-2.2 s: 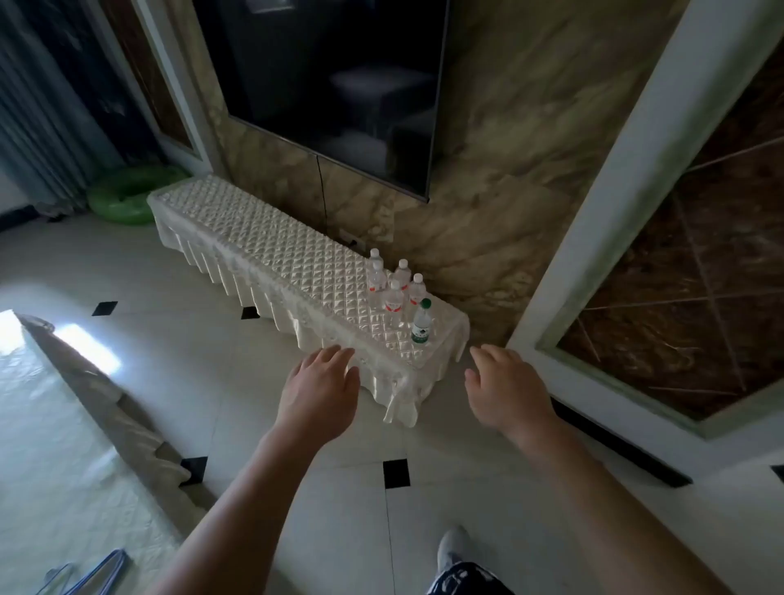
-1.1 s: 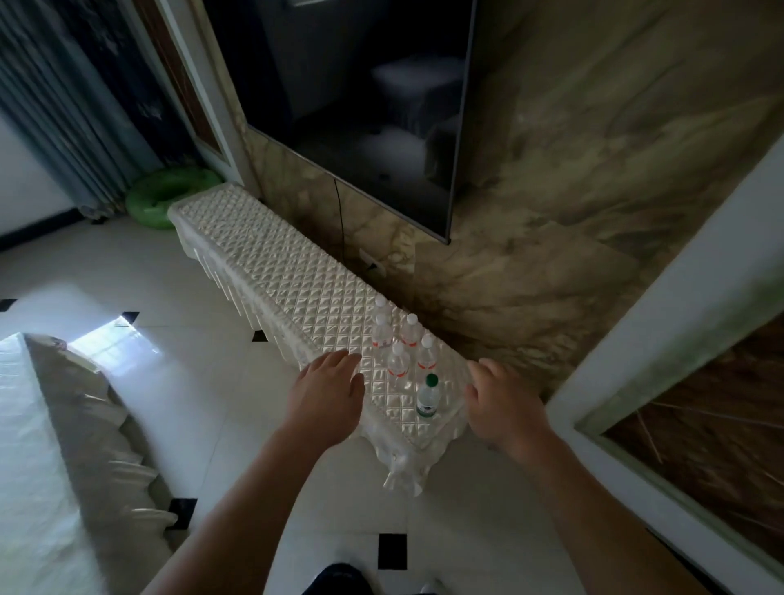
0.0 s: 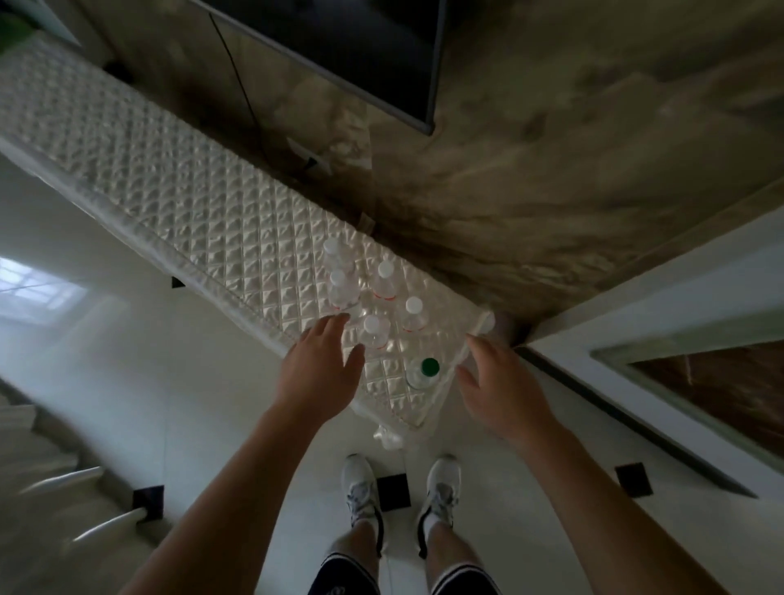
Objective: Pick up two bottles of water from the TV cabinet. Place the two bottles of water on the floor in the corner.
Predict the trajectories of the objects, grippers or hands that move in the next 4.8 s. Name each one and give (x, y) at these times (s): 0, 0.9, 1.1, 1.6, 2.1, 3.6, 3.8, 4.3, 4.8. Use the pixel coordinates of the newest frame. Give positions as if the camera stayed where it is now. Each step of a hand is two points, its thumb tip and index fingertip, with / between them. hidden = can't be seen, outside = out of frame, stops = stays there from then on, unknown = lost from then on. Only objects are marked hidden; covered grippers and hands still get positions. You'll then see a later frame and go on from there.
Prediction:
green-capped water bottle: (423, 373) (424, 375) (425, 374) (432, 365) (446, 343) (267, 301) (41, 298) outside outside
white-capped clear water bottle: (375, 334) (375, 334) (373, 335) (371, 332) (354, 326) outside outside outside outside
left hand: (362, 340)/(344, 305) (396, 339)/(361, 317) (395, 339)/(363, 320) (393, 339)/(360, 315) (376, 342)/(338, 300) (13, 439)/outside outside outside outside
right hand: (457, 359)/(465, 325) (404, 378)/(434, 353) (405, 377)/(433, 355) (409, 372)/(439, 345) (419, 361)/(454, 321) (209, 393)/(223, 238) outside outside outside

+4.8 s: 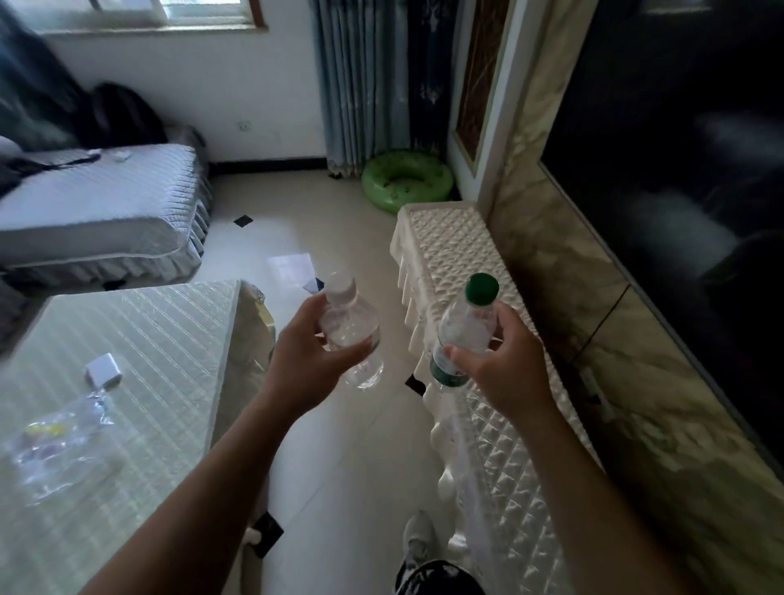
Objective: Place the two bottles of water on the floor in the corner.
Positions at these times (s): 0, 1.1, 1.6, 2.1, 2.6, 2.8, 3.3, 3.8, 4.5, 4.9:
green-capped water bottle: (464, 331) (361, 142) (346, 107) (346, 68) (319, 45) (304, 36) (288, 25) (288, 13) (274, 14) (272, 23)
white-capped clear water bottle: (352, 330) (301, 152) (295, 107) (304, 69) (279, 46) (267, 38) (256, 28) (262, 13) (251, 13) (252, 19)
left hand: (377, 340)/(349, 296) (316, 154)/(298, 137) (308, 112)/(293, 98) (315, 69)/(299, 62) (290, 49)/(276, 41) (277, 41)/(264, 32) (265, 31)/(254, 22) (269, 16)/(260, 11) (257, 16)/(250, 11) (257, 25)/(254, 18)
right hand: (444, 349)/(470, 310) (355, 157)/(363, 135) (341, 121)/(349, 104) (341, 78)/(346, 64) (316, 55)/(320, 44) (302, 46)/(306, 36) (286, 34)/(289, 24) (287, 22)/(288, 13) (272, 22)/(274, 14) (270, 29)/(274, 25)

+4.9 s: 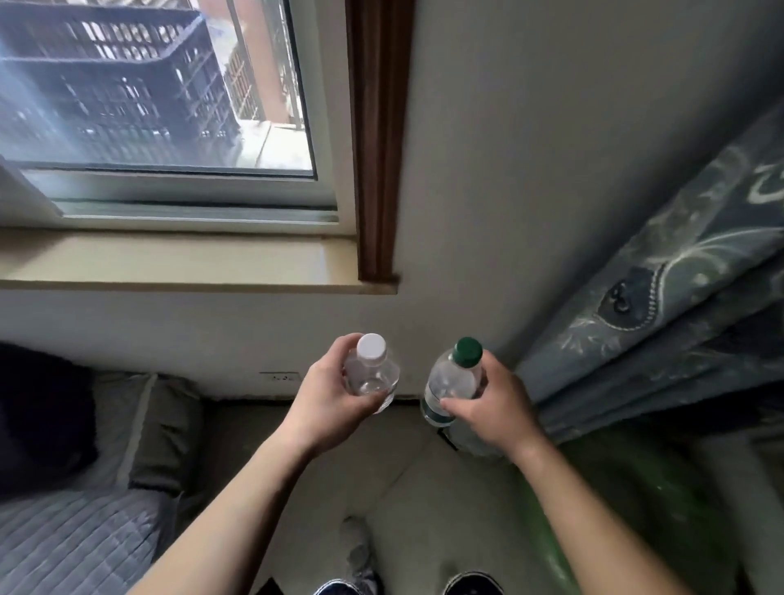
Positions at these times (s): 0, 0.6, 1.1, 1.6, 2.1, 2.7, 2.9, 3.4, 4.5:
green-capped water bottle: (452, 384) (428, 387) (415, 408) (413, 413) (412, 419) stops
white-capped clear water bottle: (371, 372) (387, 388) (387, 407) (389, 411) (390, 418) stops
left hand: (389, 389)/(375, 343) (397, 398)/(392, 371) (391, 419)/(390, 396) (392, 423)/(392, 402) (391, 429)/(392, 407) (390, 432)/(392, 407) (392, 432)/(391, 404) (396, 425)/(390, 395) (400, 366)/(390, 344)
right hand: (440, 401)/(451, 368) (418, 393)/(422, 374) (408, 417)/(412, 398) (406, 423)/(409, 405) (406, 428)/(409, 411) (411, 433)/(412, 411) (410, 432)/(414, 408) (411, 424)/(418, 396) (446, 366)/(444, 351)

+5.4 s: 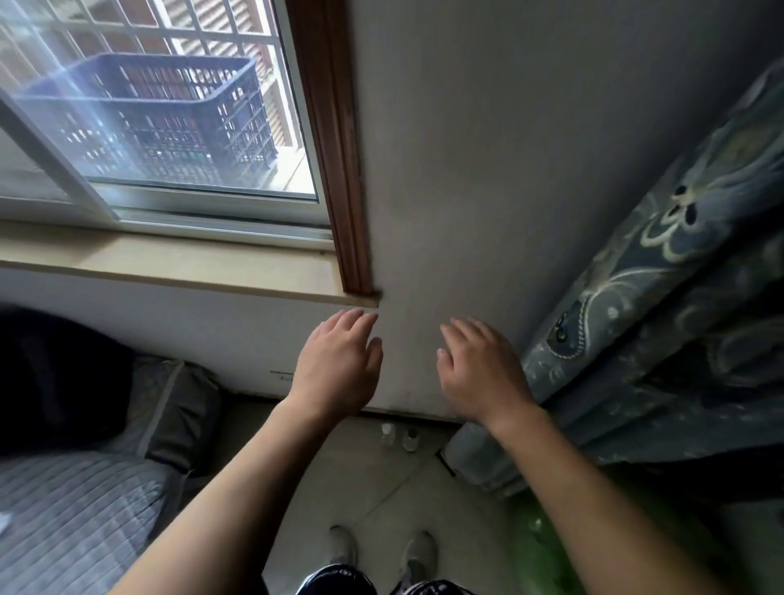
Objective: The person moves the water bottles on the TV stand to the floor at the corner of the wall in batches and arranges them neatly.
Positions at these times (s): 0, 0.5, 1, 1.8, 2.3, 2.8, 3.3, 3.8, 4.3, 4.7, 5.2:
left hand: (375, 340)/(370, 316) (343, 368)/(344, 341) (286, 507)/(299, 460) outside unknown
right hand: (443, 351)/(448, 335) (422, 381)/(429, 357) (388, 550)/(411, 510) outside unknown

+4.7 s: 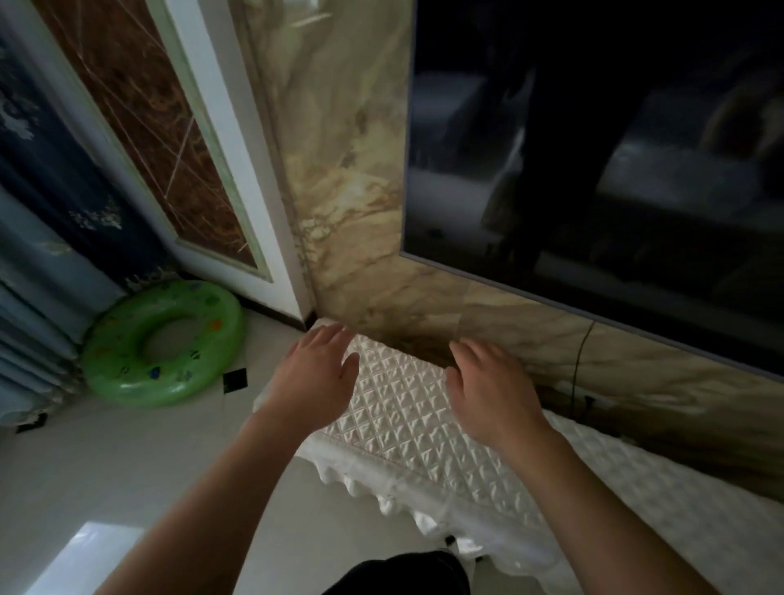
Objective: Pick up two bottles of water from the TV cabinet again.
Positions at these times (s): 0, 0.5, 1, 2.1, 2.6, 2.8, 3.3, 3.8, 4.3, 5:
left hand: (354, 353)/(351, 326) (475, 345)/(462, 320) (632, 388)/(604, 356) outside outside outside outside outside outside outside
right hand: (450, 363)/(450, 340) (561, 351)/(553, 330) (736, 397)/(711, 367) outside outside outside outside outside outside outside

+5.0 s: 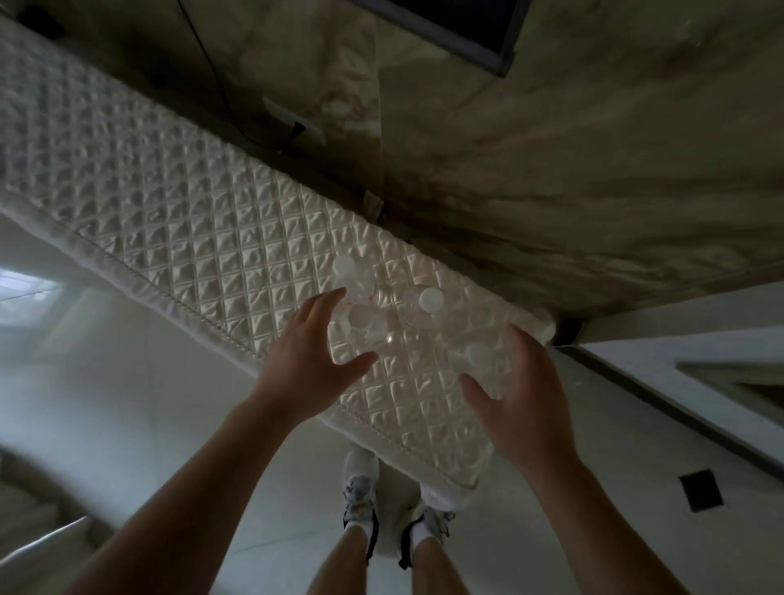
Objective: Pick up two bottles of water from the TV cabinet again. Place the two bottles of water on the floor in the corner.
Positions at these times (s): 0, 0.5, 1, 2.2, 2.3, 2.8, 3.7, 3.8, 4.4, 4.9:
left hand: (375, 356)/(341, 285) (381, 350)/(349, 302) (378, 343)/(346, 300) unknown
right hand: (460, 375)/(506, 321) (441, 370)/(494, 334) (446, 369)/(488, 339) unknown

